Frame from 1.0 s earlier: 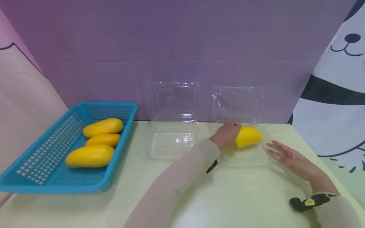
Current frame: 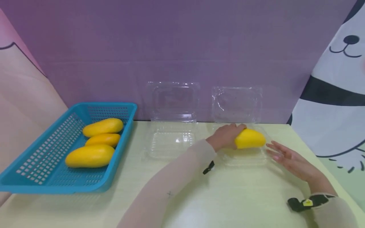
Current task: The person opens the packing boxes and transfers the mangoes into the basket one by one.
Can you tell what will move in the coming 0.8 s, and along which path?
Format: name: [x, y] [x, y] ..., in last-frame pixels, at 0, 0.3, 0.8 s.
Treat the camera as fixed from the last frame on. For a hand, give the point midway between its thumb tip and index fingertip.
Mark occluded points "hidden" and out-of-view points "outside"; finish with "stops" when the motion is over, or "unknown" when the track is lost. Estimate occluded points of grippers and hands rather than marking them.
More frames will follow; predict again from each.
large yellow mango: [247, 139] [241, 134] [233, 127]
left hand: [242, 138] [236, 133] [227, 126]

